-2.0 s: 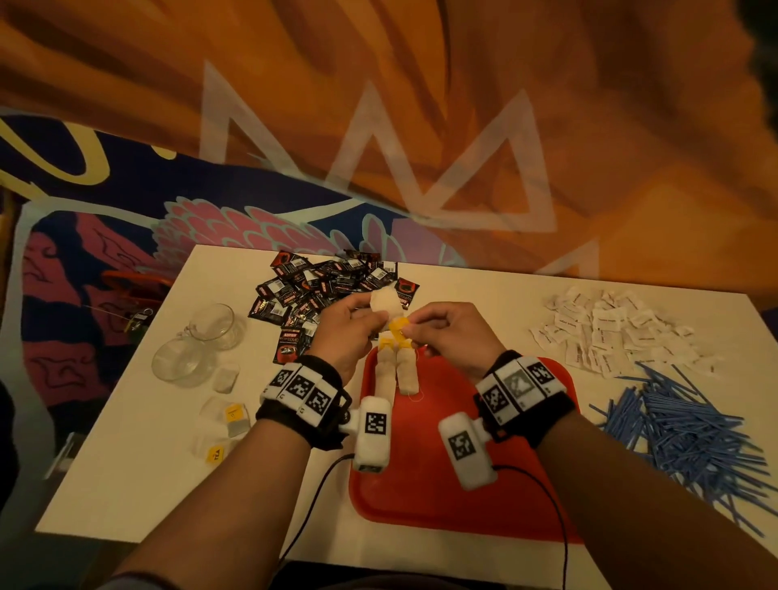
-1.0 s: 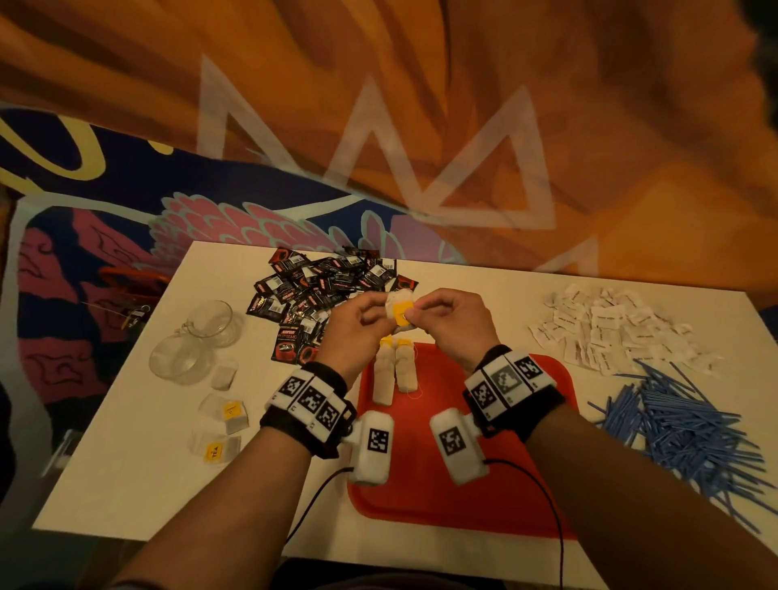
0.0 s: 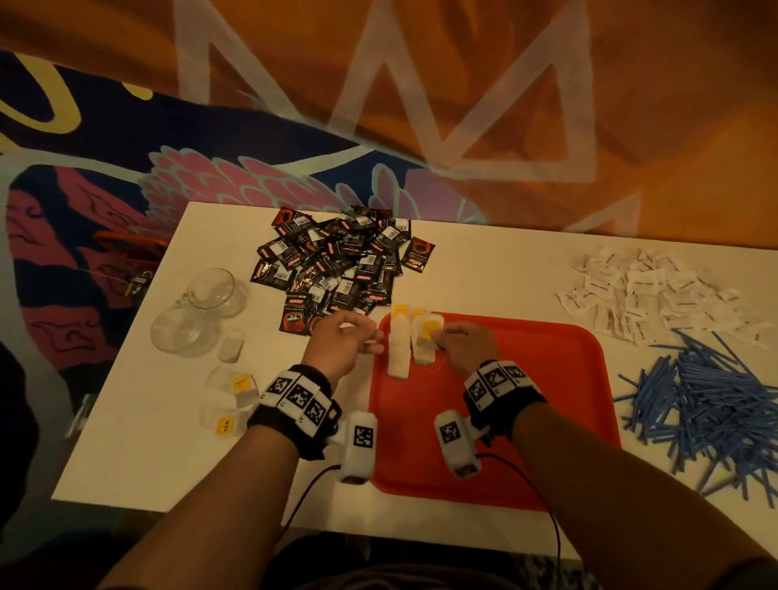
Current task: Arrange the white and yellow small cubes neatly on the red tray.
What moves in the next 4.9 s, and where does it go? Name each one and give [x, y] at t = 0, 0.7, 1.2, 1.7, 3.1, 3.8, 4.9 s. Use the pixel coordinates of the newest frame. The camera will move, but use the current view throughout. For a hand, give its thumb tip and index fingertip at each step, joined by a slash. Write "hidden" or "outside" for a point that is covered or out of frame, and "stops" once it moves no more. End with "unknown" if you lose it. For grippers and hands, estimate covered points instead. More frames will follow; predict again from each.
white tea bag with yellow tag: [427, 332] [420, 367] stops
white tea bag with yellow tag: hidden hidden [359, 361] [405, 317] [398, 356] [398, 377] hidden
white tea bag with yellow tag: [244, 388] [244, 388] [244, 388] [244, 388] [244, 388] [244, 388] [251, 372]
left hand: [370, 324]/[372, 324] [347, 356]/[349, 359] [335, 306]/[375, 333] [382, 270]/[409, 298] [373, 335]/[376, 331] [321, 390]/[324, 390] [255, 389]/[240, 340]
right hand: [432, 328]/[436, 334] [425, 361]/[432, 361] [411, 338]/[409, 330] [410, 308]/[411, 302] [402, 356]/[409, 355] [398, 381]/[412, 382] [372, 392]/[369, 388]

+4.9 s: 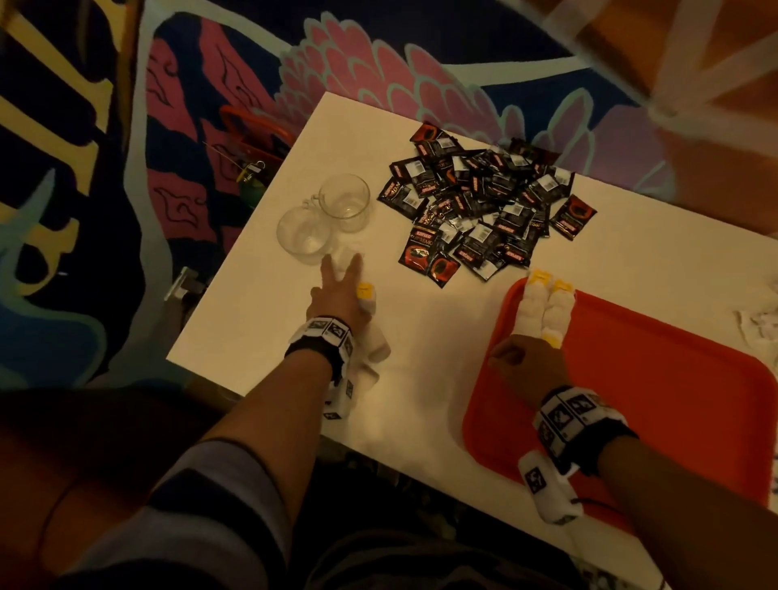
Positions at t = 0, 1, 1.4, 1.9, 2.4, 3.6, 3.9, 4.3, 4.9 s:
white tea bag with yellow tag: hidden [468, 258] [504, 243] [416, 313] [355, 387] [520, 280] [604, 252] [665, 280] [564, 356]
white tea bag with yellow tag: [366, 297] [443, 267] hidden hidden hidden hidden hidden hidden hidden
left hand: [363, 315]/[359, 260] [432, 284]/[451, 278] [494, 223]/[513, 253] [416, 267]/[448, 301] [303, 363]/[307, 361] [504, 269]/[499, 273] [614, 254]/[599, 256] [647, 269]/[658, 268] [531, 307]/[531, 312]
right hand: [494, 359]/[491, 354] [452, 299]/[474, 259] [499, 312]/[505, 280] [422, 318]/[436, 302] [353, 345]/[353, 334] [513, 279]/[526, 275] [602, 276]/[589, 258] [635, 294]/[651, 283] [568, 355]/[570, 354]

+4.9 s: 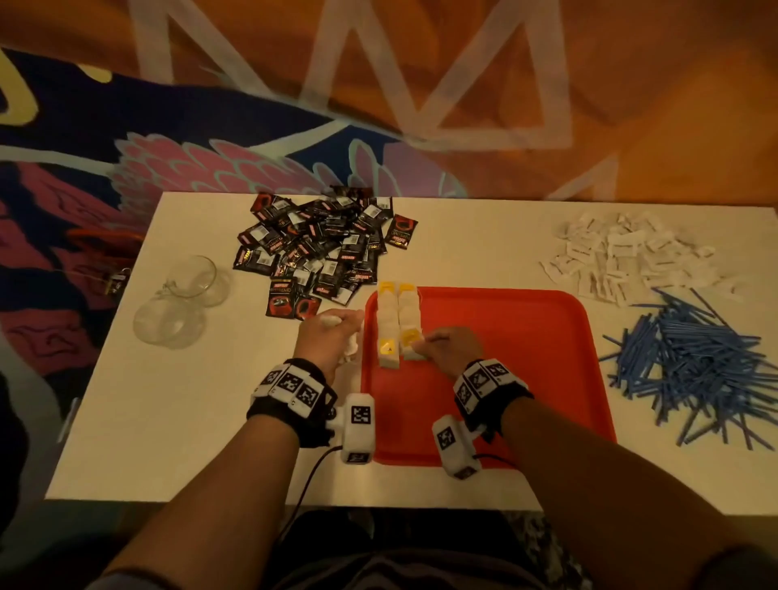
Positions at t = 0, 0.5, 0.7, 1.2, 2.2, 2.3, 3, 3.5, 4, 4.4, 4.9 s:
white tea bag: hidden hidden hidden [343, 356] [406, 258] [410, 260] [410, 264] [397, 272] [392, 353] [387, 368] [390, 370]
left hand: [362, 315]/[362, 319] [330, 348]/[331, 351] [330, 346]/[330, 351] [354, 321]/[357, 332] [370, 289]/[376, 287] [364, 286]/[373, 282] [406, 264]/[404, 261] [387, 255]/[388, 257] [355, 312]/[355, 321] [335, 339]/[336, 347] [347, 333]/[339, 354]
right hand: [413, 342]/[418, 340] [408, 354]/[419, 352] [415, 355]/[428, 347] [412, 325]/[410, 320] [420, 244]/[419, 238] [423, 241]/[420, 235] [409, 252]/[416, 236] [395, 284]/[404, 279] [386, 361]/[396, 359] [389, 374]/[394, 369] [399, 375]/[407, 374]

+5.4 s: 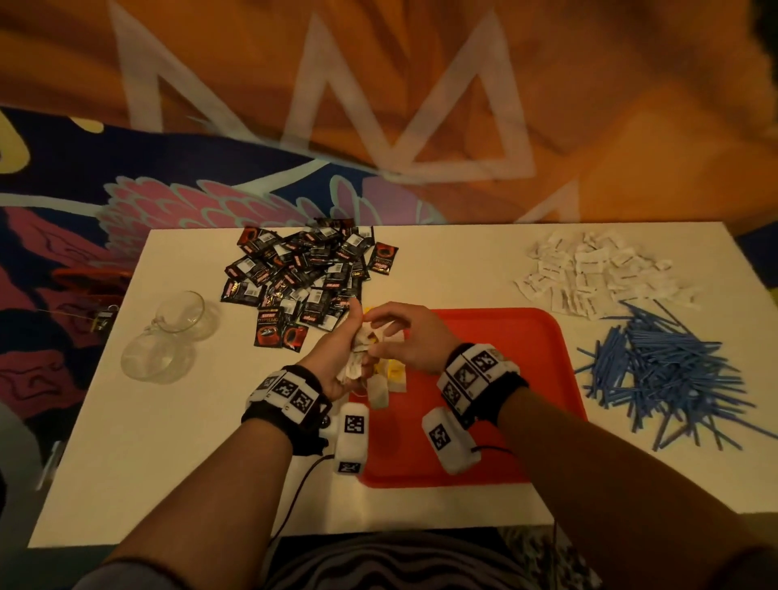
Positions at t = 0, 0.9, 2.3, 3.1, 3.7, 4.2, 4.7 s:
white tea bag with yellow tag: [363, 342] [383, 303] [410, 384] [396, 389] stops
white tea bag: hidden hidden hidden hidden hidden [358, 355] [377, 304]
left hand: [354, 296]/[382, 344] [348, 278]/[372, 315] [367, 394]/[362, 396] [373, 400]/[362, 402] [357, 378]/[359, 386] [345, 313]/[363, 337] [356, 297]/[368, 312]
right hand: [367, 348]/[363, 323] [389, 312]/[394, 295] [415, 391]/[416, 393] [405, 391]/[413, 384] [413, 387]/[406, 379] [376, 362]/[366, 343] [378, 289]/[382, 289]

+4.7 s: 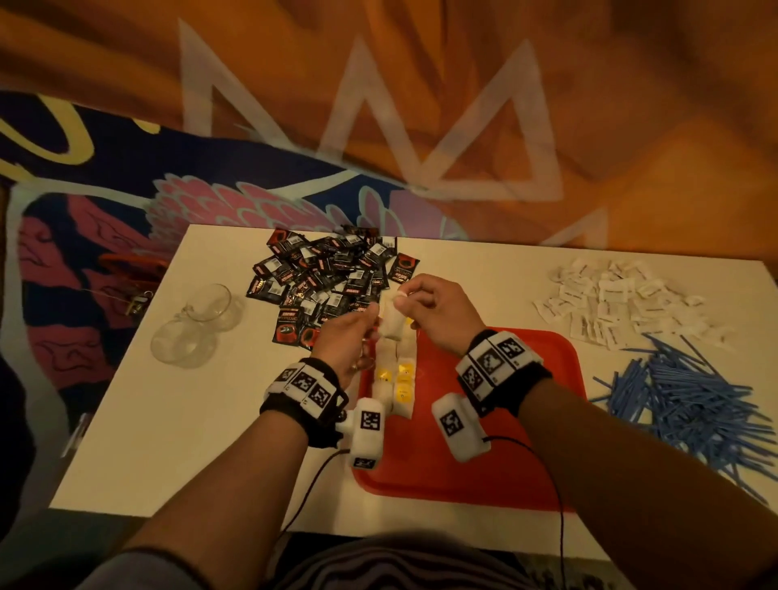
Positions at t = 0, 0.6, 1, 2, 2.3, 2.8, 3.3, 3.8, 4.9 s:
white tea bag: [391, 313] [387, 312] [384, 362] [380, 415] stops
white tea bag: hidden hidden hidden hidden [319, 409] [358, 385] [390, 333] [389, 339] [389, 394]
left hand: [372, 303]/[382, 320] [378, 289]/[380, 295] [366, 325]/[365, 333] [325, 387]/[331, 397] [322, 355]/[351, 381] [362, 314]/[397, 351] [380, 330]/[386, 347] [387, 318]/[389, 318] [378, 375]/[377, 379]
right hand: [394, 298]/[397, 298] [382, 321]/[390, 317] [384, 369]/[393, 370] [388, 423]/[388, 420] [383, 399]/[377, 395] [368, 369]/[365, 367] [397, 316]/[399, 316] [397, 306]/[400, 306] [401, 401]/[403, 405]

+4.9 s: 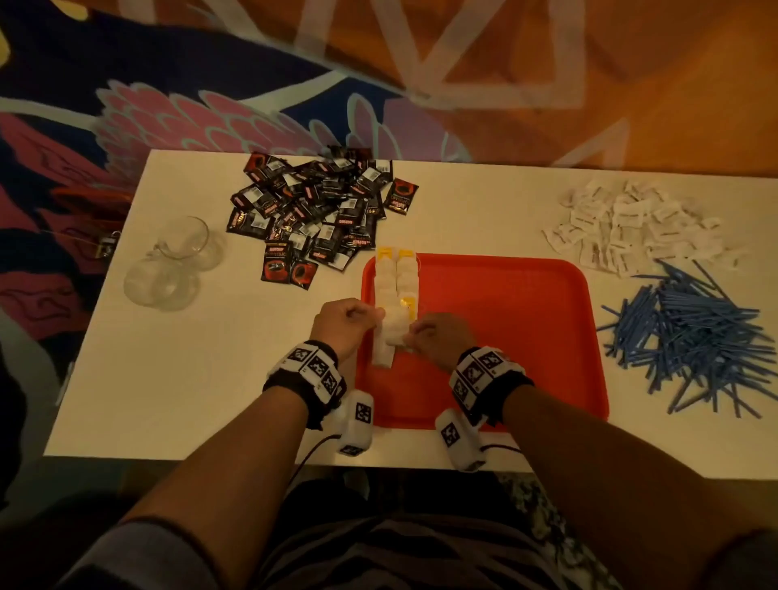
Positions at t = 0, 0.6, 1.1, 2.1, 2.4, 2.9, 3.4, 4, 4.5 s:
white tea bag: [396, 326] [404, 349] stops
white tea bag: hidden hidden hidden [383, 260] [394, 248] [388, 282] [385, 364] stops
left hand: [380, 308]/[379, 312] [378, 353]/[375, 351] [364, 330]/[363, 343] [356, 233]/[369, 256] [386, 239]/[388, 237] [370, 262]/[373, 273] [340, 329]/[339, 341] [328, 331]/[332, 347] [329, 277]/[366, 310]
right hand: [406, 335]/[408, 339] [408, 357]/[415, 361] [426, 338]/[427, 332] [389, 249]/[392, 244] [392, 251]/[397, 235] [393, 290]/[397, 287] [393, 372]/[395, 368] [395, 373]/[401, 366] [374, 339]/[381, 324]

